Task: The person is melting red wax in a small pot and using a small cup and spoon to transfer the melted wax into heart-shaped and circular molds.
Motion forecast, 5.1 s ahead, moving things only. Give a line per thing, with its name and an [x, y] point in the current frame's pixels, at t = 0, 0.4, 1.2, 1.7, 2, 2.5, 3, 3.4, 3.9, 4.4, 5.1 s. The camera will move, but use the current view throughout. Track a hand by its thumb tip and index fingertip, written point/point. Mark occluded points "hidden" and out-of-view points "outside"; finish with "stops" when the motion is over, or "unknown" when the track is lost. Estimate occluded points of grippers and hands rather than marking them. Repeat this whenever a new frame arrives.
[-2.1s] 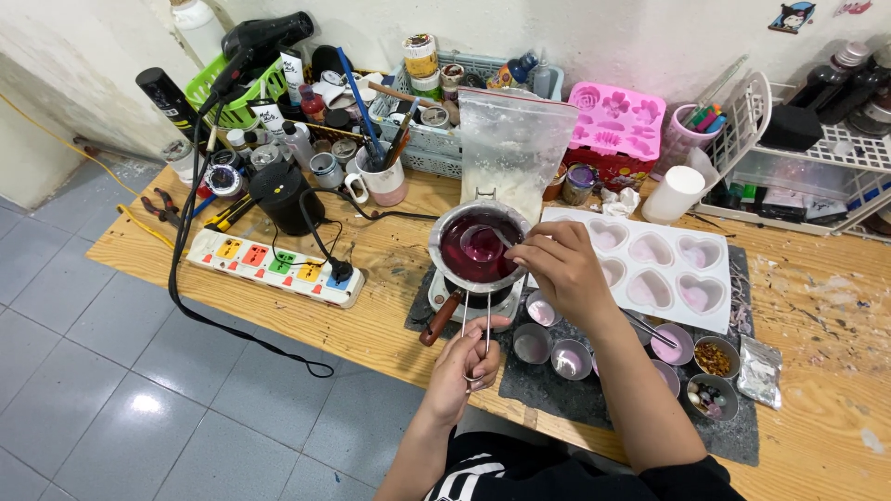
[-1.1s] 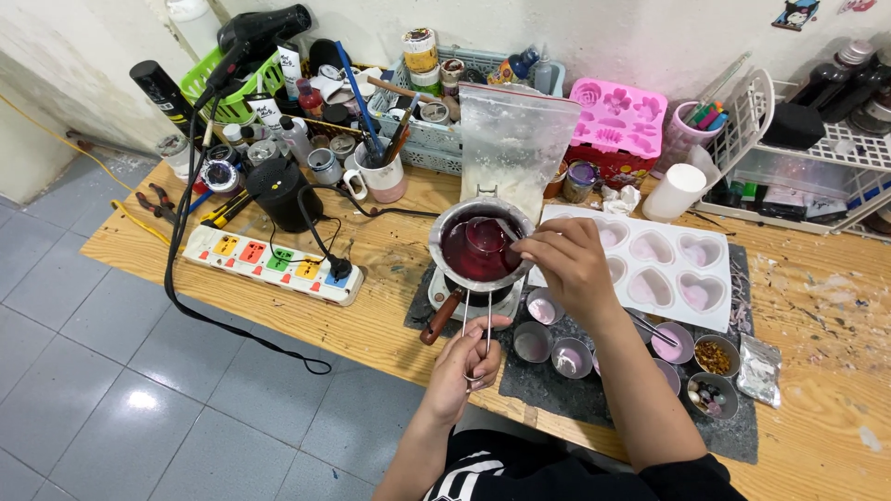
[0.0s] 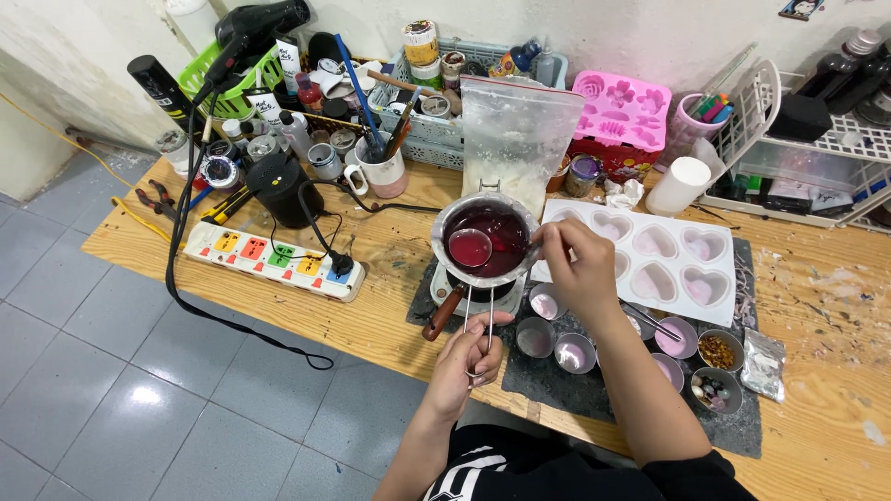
metal spoon: [530, 248] [536, 245] [536, 226] [539, 224] [545, 221] [543, 217] [537, 190] [526, 189] stops
metal tweezers: [653, 324] [653, 324] [653, 324] [653, 324] [653, 324] [653, 324] [653, 324] [653, 324] [653, 324] [646, 307] [580, 256]
small round metal cup: [469, 248] [477, 241] [490, 253] stops
left hand: [477, 324]/[510, 320] [477, 323]/[511, 319] [476, 325]/[510, 318] [477, 332]/[510, 321] [478, 338]/[507, 329] [475, 373]/[490, 353] [503, 193]/[498, 159] [539, 178]/[537, 177] [528, 174]/[530, 177] [529, 166]/[531, 171] [530, 166]/[530, 171]
right hand: [547, 227]/[538, 237] [572, 215]/[554, 225] [598, 204]/[576, 209] [600, 204]/[580, 206] [604, 198]/[584, 202] [600, 184]/[580, 193] [578, 138]/[562, 156] [557, 133]/[543, 152] [615, 210]/[611, 200] [645, 316]/[655, 309] [576, 255]/[578, 246]

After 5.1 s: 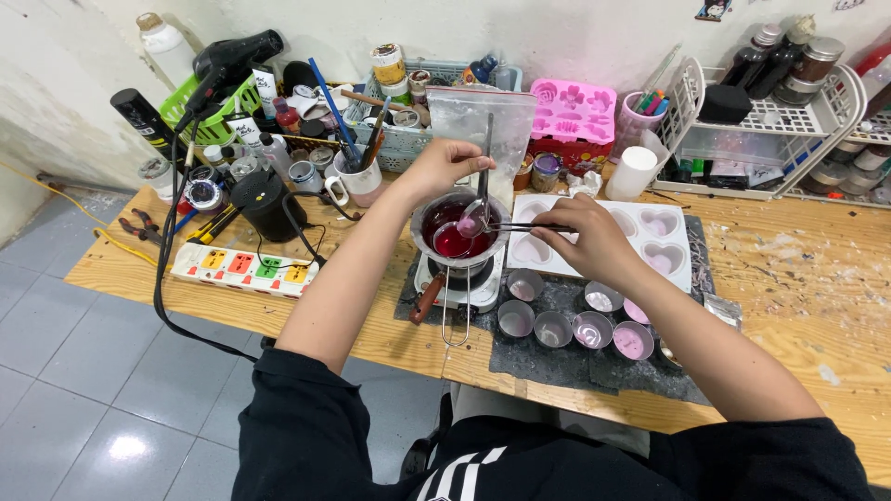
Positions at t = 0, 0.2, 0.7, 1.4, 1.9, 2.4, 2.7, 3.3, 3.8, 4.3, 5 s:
metal spoon: [483, 181] [482, 181] [479, 173] [489, 195] [478, 188] [478, 188] [478, 188] [478, 188] [474, 197] [486, 207] [492, 219]
metal tweezers: [532, 227] [527, 225] [554, 228] [718, 259] [768, 293] [753, 292] [689, 293] [609, 271] stops
left hand: [488, 162]/[489, 168] [488, 164]/[490, 167] [488, 160]/[486, 161] [488, 195]/[486, 183] [468, 209]/[464, 176] [457, 320]/[444, 276] [429, 329]/[417, 305] [413, 349]/[425, 347] [453, 320]/[482, 312] [455, 310]/[483, 305] [455, 312]/[485, 306]
right hand: [535, 235]/[536, 228] [532, 233]/[535, 226] [560, 236]/[562, 227] [719, 272]/[724, 260] [769, 300]/[775, 297] [757, 302]/[768, 298] [692, 306]/[696, 294] [616, 260]/[615, 243] [474, 180]/[475, 179] [492, 212]/[496, 207] [523, 196]/[511, 203]

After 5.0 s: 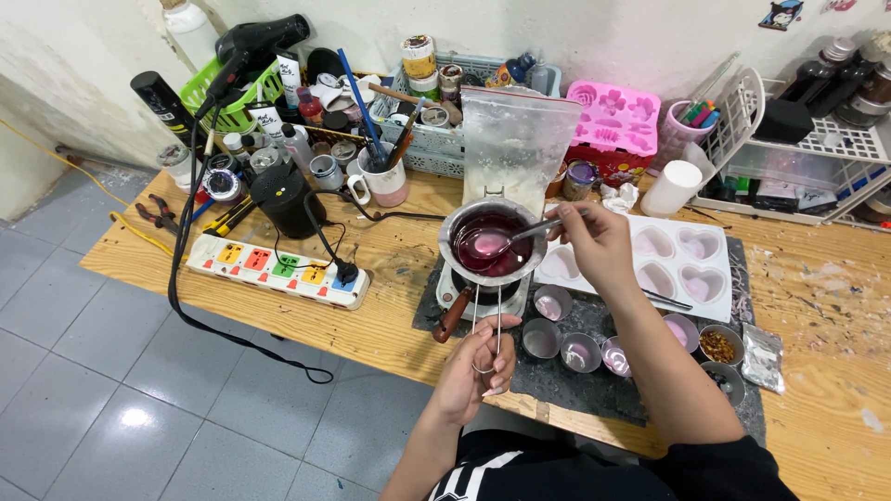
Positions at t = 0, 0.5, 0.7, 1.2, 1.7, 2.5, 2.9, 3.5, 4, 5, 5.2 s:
metal spoon: [529, 231] [534, 243] [537, 236] [542, 231] [543, 207] [520, 232] [518, 246] [535, 238] [528, 230] [547, 217] [539, 212]
small round metal cup: [487, 244] [477, 250] [476, 244] [495, 238] [501, 246] [492, 244] [493, 252] [499, 259] [484, 254] [505, 231] [481, 251]
right hand: [564, 209]/[550, 215] [540, 235]/[542, 237] [550, 220]/[541, 235] [577, 201]/[558, 217] [589, 190]/[572, 198] [530, 253]/[530, 241] [532, 243]/[531, 245] [572, 204]/[555, 221] [554, 222]/[550, 224] [592, 185]/[572, 201] [569, 201]/[559, 203]

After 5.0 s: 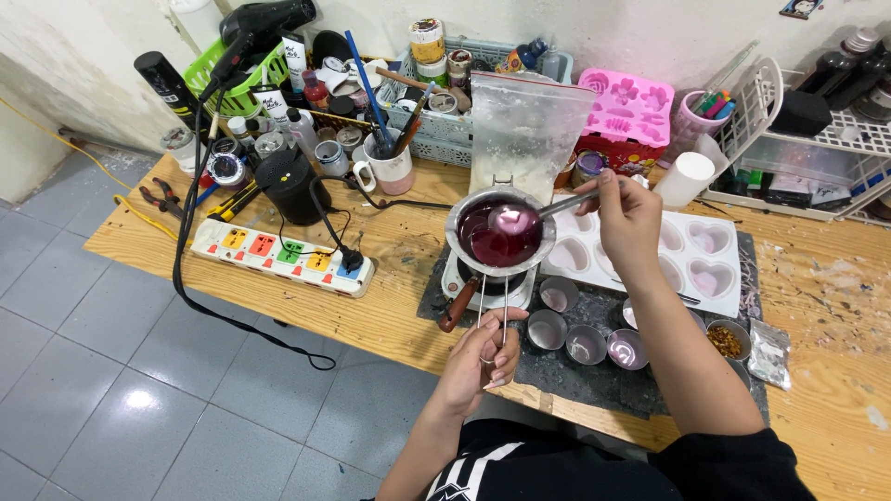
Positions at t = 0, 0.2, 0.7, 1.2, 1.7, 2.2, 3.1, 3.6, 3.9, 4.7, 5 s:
metal spoon: [554, 207] [547, 201] [557, 227] stops
metal tweezers: [684, 298] [684, 298] [684, 298] [662, 284] [662, 225] [624, 235] [542, 257] [565, 266] [572, 267] [578, 264] [580, 265]
small round metal cup: [511, 221] [486, 241] [486, 241] [486, 241] [486, 241] [486, 241] [509, 241] [522, 242] [528, 244] stops
right hand: [602, 174]/[580, 191] [578, 191]/[568, 193] [628, 228]/[627, 212] [656, 297]/[660, 286] [660, 240]/[658, 226] [520, 229]/[543, 208] [569, 264]/[573, 253] [576, 263]/[584, 260] [581, 265]/[584, 261] stops

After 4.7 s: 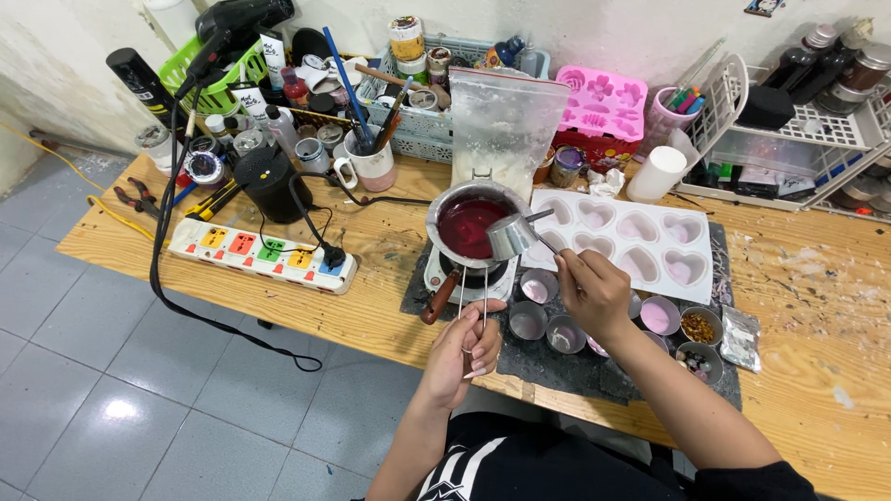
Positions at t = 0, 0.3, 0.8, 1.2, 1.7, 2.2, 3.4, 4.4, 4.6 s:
metal tweezers: [546, 242] [547, 243] [547, 244] [546, 244] [547, 244] [548, 244] [542, 182] [630, 278] [659, 313]
small round metal cup: [511, 237] [511, 238] [510, 238] [510, 238] [509, 238] [510, 238] [510, 189] [587, 298] [587, 298]
left hand: [474, 312]/[503, 308] [473, 311]/[504, 308] [473, 312]/[503, 309] [473, 312]/[503, 309] [474, 312]/[503, 308] [474, 312]/[503, 309] [465, 303]/[506, 305] [476, 322]/[456, 289] [474, 323]/[453, 288]
right hand: [559, 257]/[560, 253] [560, 257]/[561, 253] [559, 257]/[560, 252] [559, 256]/[559, 252] [560, 256]/[559, 252] [559, 256]/[560, 253] [556, 182]/[573, 187] [635, 288]/[650, 289] [654, 323]/[669, 323]

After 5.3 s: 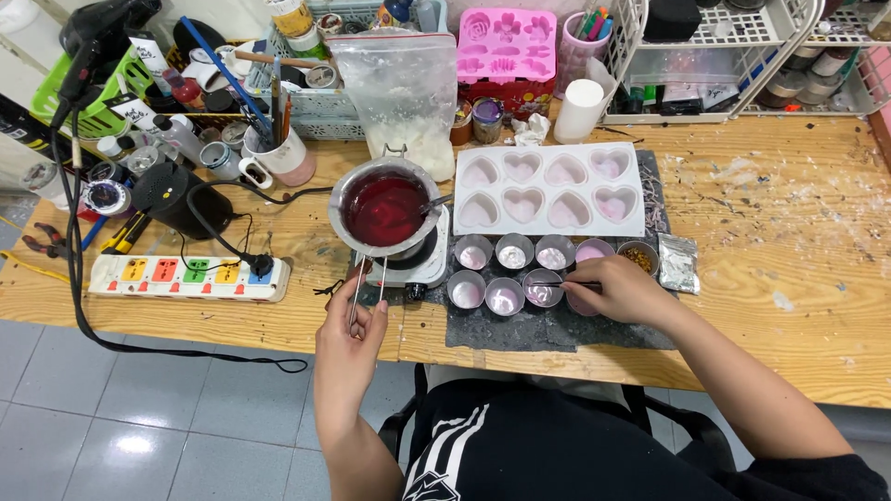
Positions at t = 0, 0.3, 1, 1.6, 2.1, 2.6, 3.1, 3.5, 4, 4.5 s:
metal tweezers: [565, 284] [585, 239] [440, 177] [567, 265] [557, 289] [547, 287] [563, 285] [569, 287] [558, 292] [530, 222]
right hand: [566, 290]/[568, 286] [566, 251]/[561, 244] [478, 172]/[449, 168] [575, 271]/[580, 267] [571, 293]/[566, 283] [562, 298]/[561, 282] [567, 294]/[572, 281] [568, 297]/[574, 288] [562, 301]/[561, 292] [553, 232]/[547, 221]

